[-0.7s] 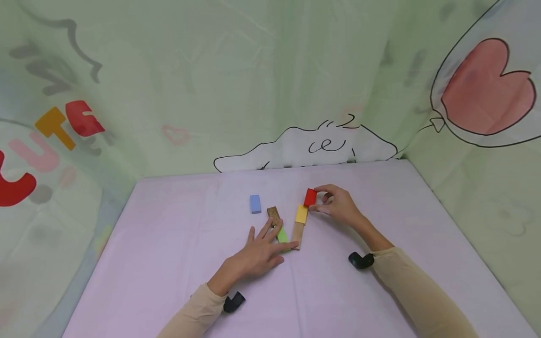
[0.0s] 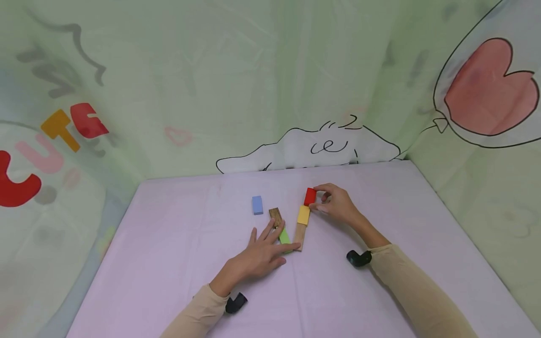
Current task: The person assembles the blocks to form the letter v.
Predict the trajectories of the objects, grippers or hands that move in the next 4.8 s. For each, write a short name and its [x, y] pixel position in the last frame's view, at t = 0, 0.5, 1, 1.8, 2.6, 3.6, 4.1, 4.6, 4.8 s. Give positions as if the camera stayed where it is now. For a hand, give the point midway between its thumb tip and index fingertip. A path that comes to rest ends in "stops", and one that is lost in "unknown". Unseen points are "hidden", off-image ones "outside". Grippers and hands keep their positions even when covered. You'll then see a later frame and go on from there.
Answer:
right hand: [325, 198] [323, 198] [323, 199] [323, 200] [318, 209] [312, 223] [312, 223] unknown

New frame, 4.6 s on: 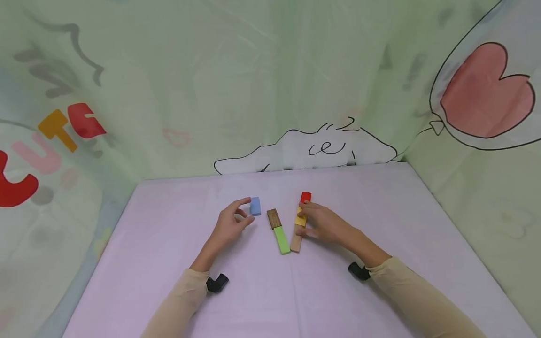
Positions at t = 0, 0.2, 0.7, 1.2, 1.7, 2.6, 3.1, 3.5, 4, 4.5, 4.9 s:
blue block: [255, 206] [255, 206] [255, 206] [255, 206] [256, 206] [254, 201] [257, 200] [263, 199] [268, 200] stops
left hand: [265, 208] [263, 208] [262, 207] [265, 207] [266, 207] [264, 202] [267, 201] [273, 200] [278, 201] stops

